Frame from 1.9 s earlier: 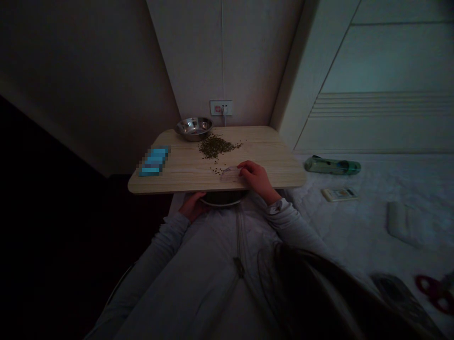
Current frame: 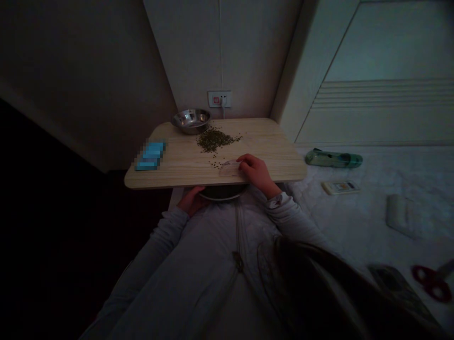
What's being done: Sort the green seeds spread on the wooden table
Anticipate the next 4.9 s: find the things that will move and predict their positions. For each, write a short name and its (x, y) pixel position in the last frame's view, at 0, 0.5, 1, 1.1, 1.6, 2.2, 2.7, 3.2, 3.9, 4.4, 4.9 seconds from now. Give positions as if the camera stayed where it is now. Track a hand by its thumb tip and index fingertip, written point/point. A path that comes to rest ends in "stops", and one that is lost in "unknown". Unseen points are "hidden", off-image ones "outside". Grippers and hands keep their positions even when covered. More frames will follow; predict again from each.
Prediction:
small clear plastic scraper: (228, 167) (228, 168) (228, 168) (228, 167) (230, 169) (230, 169) (229, 169) (231, 157) (225, 161) stops
right hand: (243, 165)/(237, 163) (243, 165)/(236, 163) (243, 165)/(236, 163) (243, 165)/(236, 163) (243, 165)/(237, 163) (244, 166)/(238, 164) (243, 167)/(237, 165) (244, 154)/(239, 154) (238, 161)/(233, 160) stops

